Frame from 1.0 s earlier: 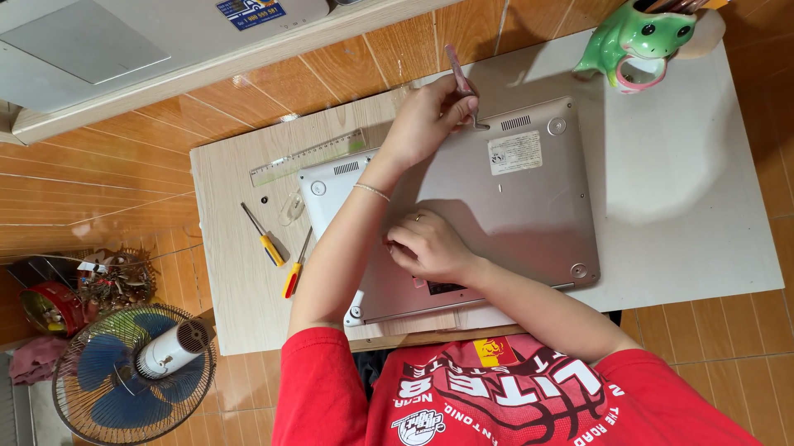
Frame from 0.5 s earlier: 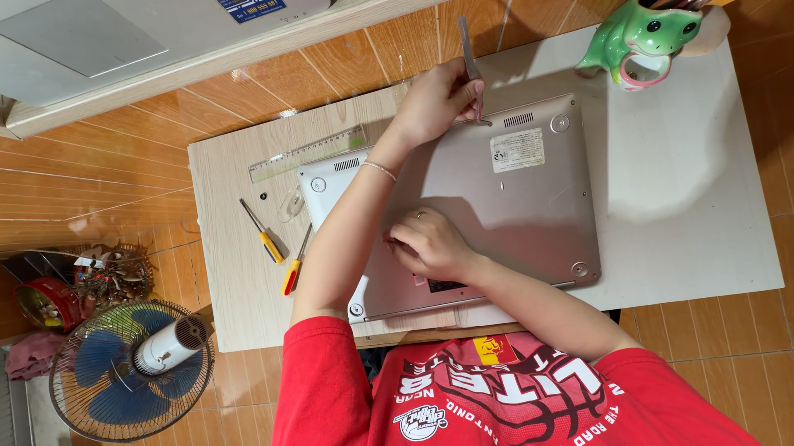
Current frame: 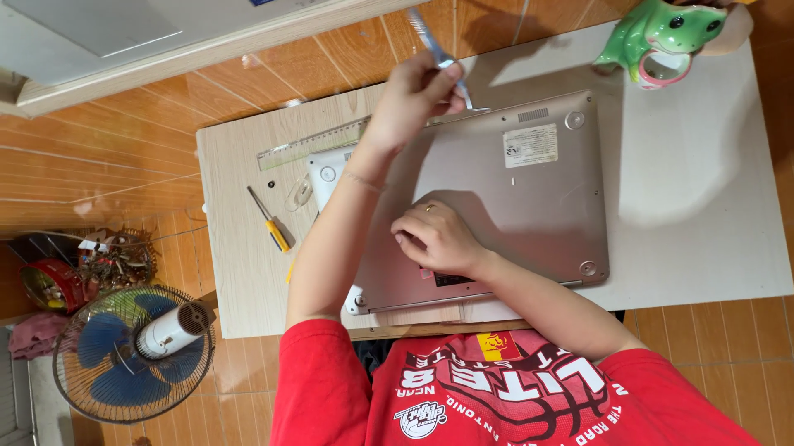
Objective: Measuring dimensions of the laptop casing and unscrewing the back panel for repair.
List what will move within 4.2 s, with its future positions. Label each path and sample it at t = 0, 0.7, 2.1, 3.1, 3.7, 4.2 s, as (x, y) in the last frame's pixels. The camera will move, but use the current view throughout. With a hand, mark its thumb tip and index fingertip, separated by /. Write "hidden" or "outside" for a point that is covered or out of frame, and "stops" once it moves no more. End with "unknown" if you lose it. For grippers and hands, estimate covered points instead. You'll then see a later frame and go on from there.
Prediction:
metal tweezers: (443, 59) (251, 176) (323, 250) hidden hidden hidden
yellow and red screwdriver: (290, 273) (290, 273) (299, 248) (478, 135) hidden hidden
left hand: (450, 67)/(453, 76) (263, 176)/(267, 179) (301, 258)/(299, 235) (476, 143)/(474, 128) (596, 83)/(588, 87) (633, 91)/(625, 95)
right hand: (400, 237)/(401, 231) (397, 235)/(394, 232) (397, 236)/(394, 235) (397, 240)/(396, 234) (401, 241)/(400, 234) (399, 238)/(395, 209)

